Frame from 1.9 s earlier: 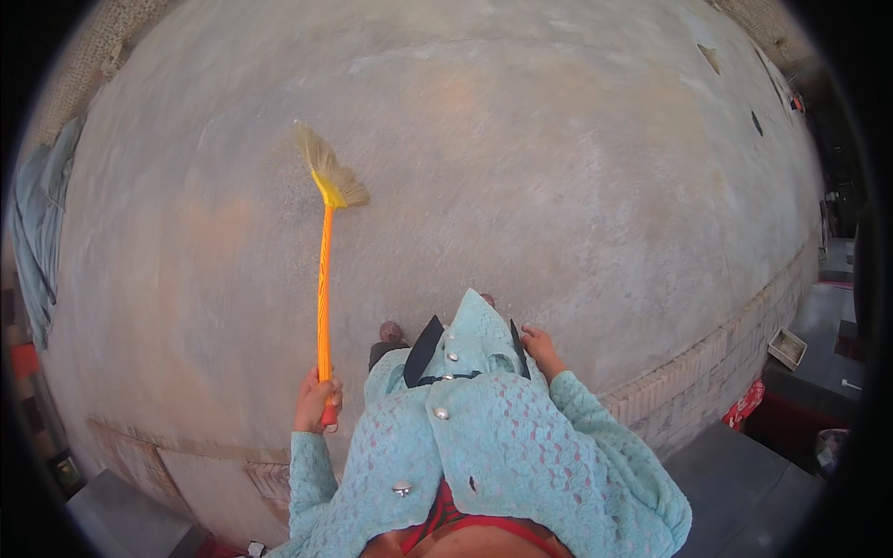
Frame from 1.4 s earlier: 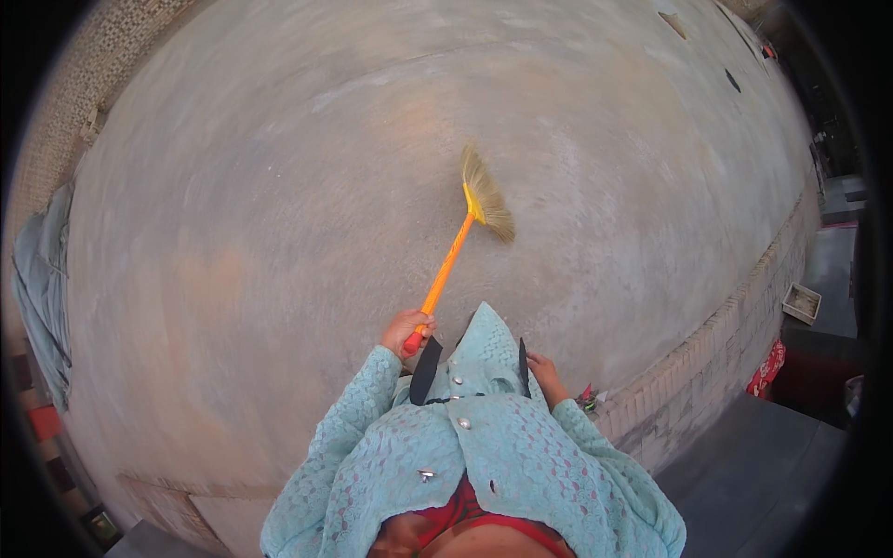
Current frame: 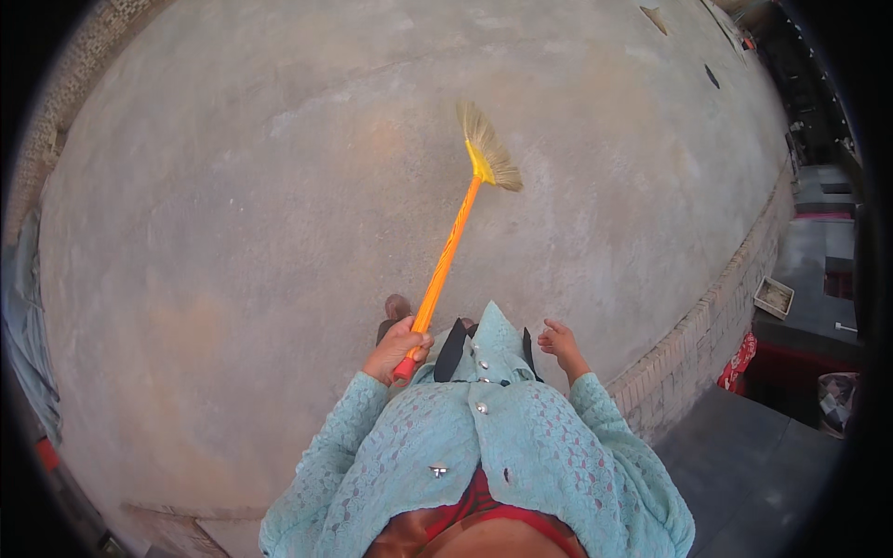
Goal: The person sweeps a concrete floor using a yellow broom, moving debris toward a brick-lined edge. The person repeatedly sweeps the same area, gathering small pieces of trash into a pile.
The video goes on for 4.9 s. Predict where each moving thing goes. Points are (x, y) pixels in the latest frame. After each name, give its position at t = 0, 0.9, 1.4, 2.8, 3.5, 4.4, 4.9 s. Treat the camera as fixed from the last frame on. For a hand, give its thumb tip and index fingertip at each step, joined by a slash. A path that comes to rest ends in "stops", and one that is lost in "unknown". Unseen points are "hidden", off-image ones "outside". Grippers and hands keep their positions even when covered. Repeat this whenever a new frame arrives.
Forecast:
yellow broom with orange handle: (458, 232) (335, 258) (371, 192) (387, 118) (590, 116) (460, 20) outside
left hand: (427, 337)/(428, 327) (354, 346)/(352, 340) (375, 296)/(377, 286) (407, 207)/(399, 204) (455, 82)/(447, 91) (387, 104)/(384, 112) (345, 63)/(342, 69)
right hand: (546, 333)/(545, 322) (521, 291)/(517, 278) (526, 292)/(523, 283) (462, 166)/(461, 163) (573, 129)/(573, 129) (483, 36)/(479, 41) outside

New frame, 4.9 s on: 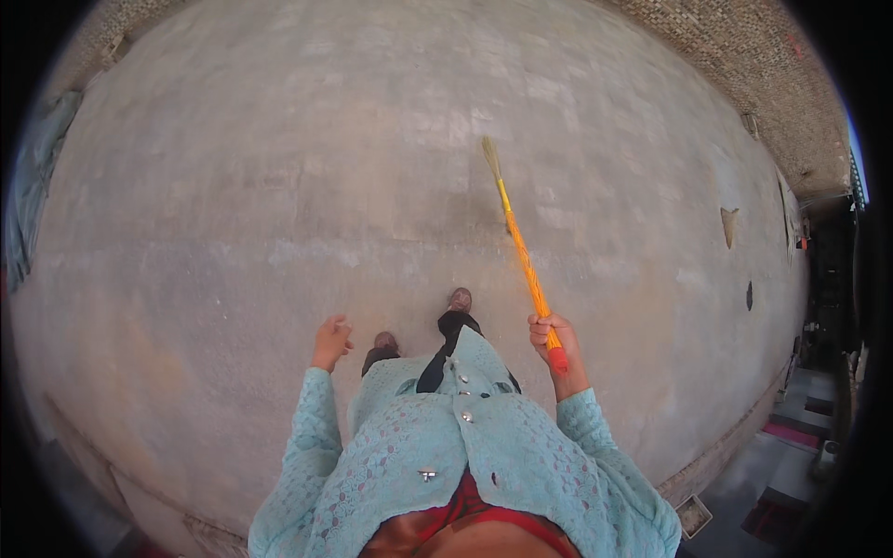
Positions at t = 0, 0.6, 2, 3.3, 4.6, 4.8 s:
yellow broom with orange handle: (522, 251) (495, 191) (494, 115) (550, 129) (521, 62) (554, 58)
left hand: (348, 326)/(346, 319) (446, 249)/(447, 255) (464, 167)/(469, 171) (509, 155)/(514, 161) (511, 97)/(511, 100) (536, 82)/(539, 87)
right hand: (543, 320)/(538, 315) (481, 221)/(480, 224) (554, 253)/(542, 266) (540, 278)/(535, 273) (555, 192)/(550, 193) (591, 196)/(587, 202)

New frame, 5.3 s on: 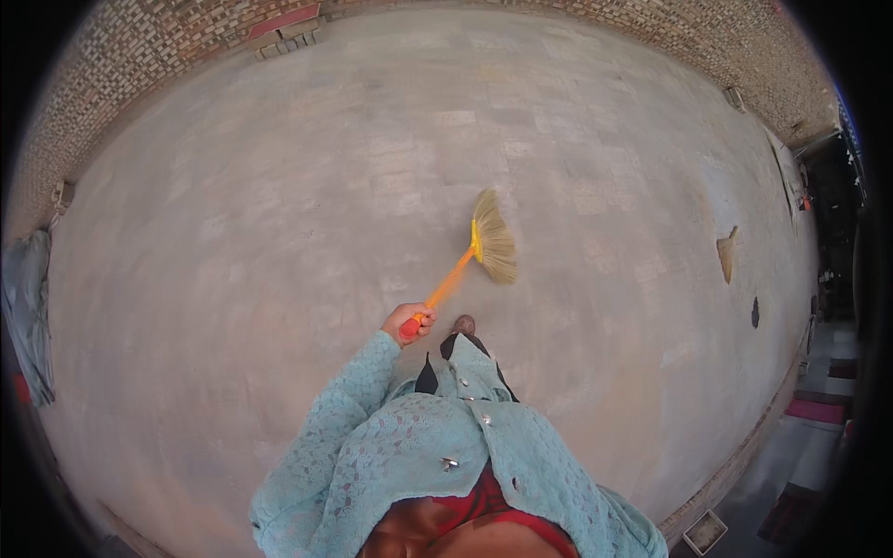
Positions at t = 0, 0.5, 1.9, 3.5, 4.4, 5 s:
yellow broom with orange handle: (459, 268) (316, 268) (272, 141) (299, 106) (216, 110) (228, 82)
left hand: (427, 311)/(433, 312) (337, 341)/(338, 334) (316, 182)/(310, 186) (269, 213)/(274, 216) (299, 222)/(305, 227) (259, 225)/(263, 232)
right hand: (516, 406)/(517, 397) (515, 264)/(514, 260) (438, 128)/(434, 134) (334, 74)/(327, 93) (227, 96)/(227, 101) (233, 77)/(233, 79)

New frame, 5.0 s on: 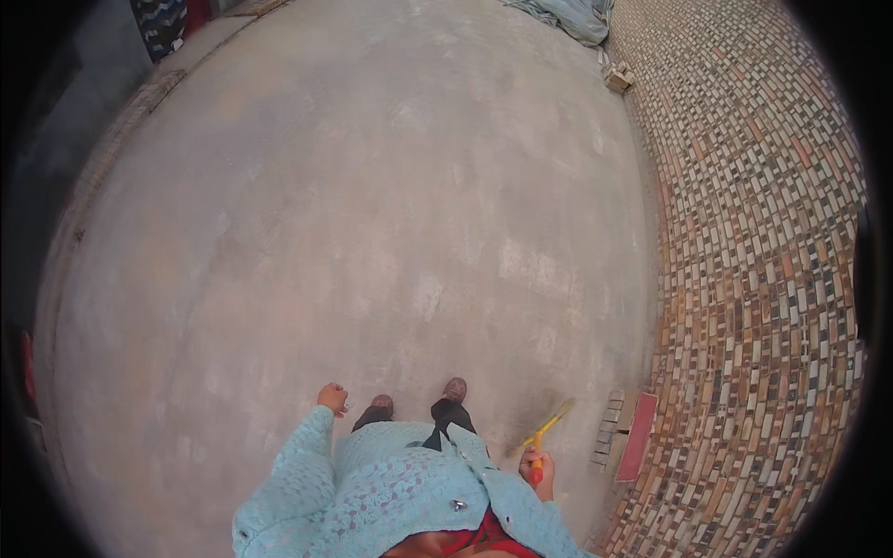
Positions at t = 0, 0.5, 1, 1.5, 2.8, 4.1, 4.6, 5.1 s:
yellow broom with orange handle: (537, 441) (516, 352) (441, 307) (411, 375) (289, 456) (496, 319) (493, 294) (575, 299)
left hand: (342, 394)/(341, 390) (375, 420)/(371, 417) (378, 449)/(375, 447) (372, 452)/(369, 450) (332, 447)/(331, 450) (449, 386)/(450, 385) (407, 361)/(408, 359) (370, 378)/(369, 378)
right hand: (537, 450)/(536, 447) (520, 359)/(515, 358) (484, 328)/(480, 332) (451, 361)/(447, 367) (481, 365)/(479, 357) (450, 347)/(442, 356) (489, 305)/(485, 306) (568, 321)/(567, 320)

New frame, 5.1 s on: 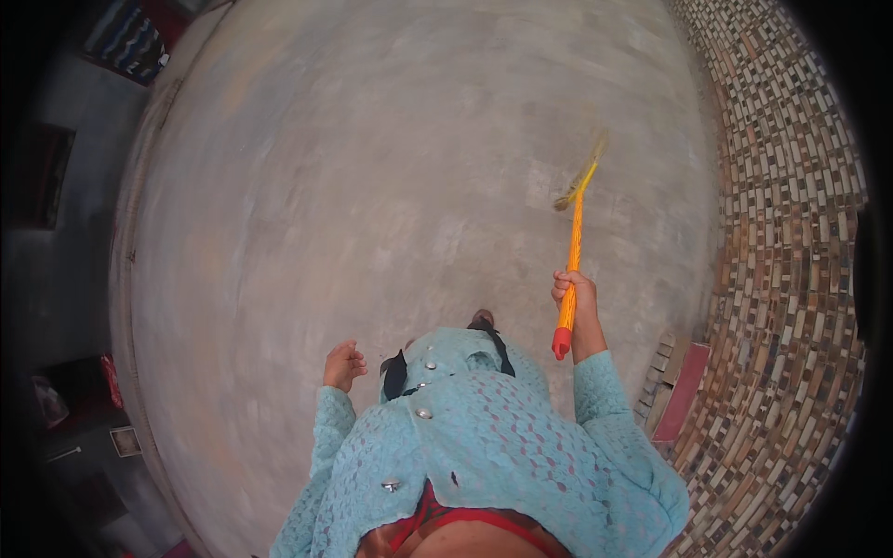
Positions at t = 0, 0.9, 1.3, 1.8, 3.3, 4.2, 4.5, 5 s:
yellow broom with orange handle: (575, 244) (556, 173) (653, 261) (643, 204) (639, 46) (648, 56) (594, 34) (580, 22)
left hand: (351, 346)/(356, 344) (385, 257)/(388, 258) (399, 220)/(402, 220) (434, 208)/(433, 211) (535, 115)/(532, 119) (551, 143)/(545, 146) (548, 135)/(544, 139) (510, 99)/(507, 104)
right hand: (564, 274)/(564, 271) (572, 214)/(565, 209) (638, 282)/(641, 281) (633, 211)/(631, 212) (663, 67)/(653, 67) (653, 70)/(653, 69) (611, 41)/(608, 43) (599, 20)/(597, 25)

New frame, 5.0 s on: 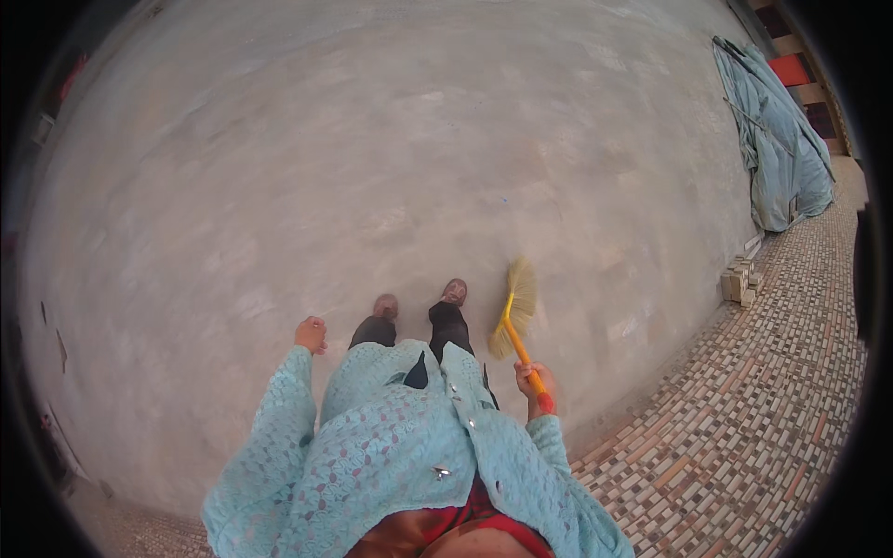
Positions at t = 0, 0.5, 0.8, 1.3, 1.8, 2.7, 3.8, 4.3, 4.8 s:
yellow broom with orange handle: (516, 339) (501, 255) (431, 185) (316, 242) (433, 118) (463, 155) (256, 244) (388, 83) (279, 94)
left hand: (322, 328)/(323, 324) (336, 387)/(336, 385) (346, 368)/(346, 365) (338, 379)/(338, 377) (353, 349)/(353, 347) (332, 335)/(332, 331) (363, 364)/(363, 362) (350, 337)/(350, 335) (297, 156)/(309, 161)
right hand: (529, 364)/(522, 361) (510, 255)/(506, 254) (470, 207)/(465, 207) (377, 237)/(362, 242) (465, 129)/(457, 128) (499, 167)/(492, 163) (280, 215)/(278, 223) (405, 76)/(403, 80) (296, 139)/(302, 121)

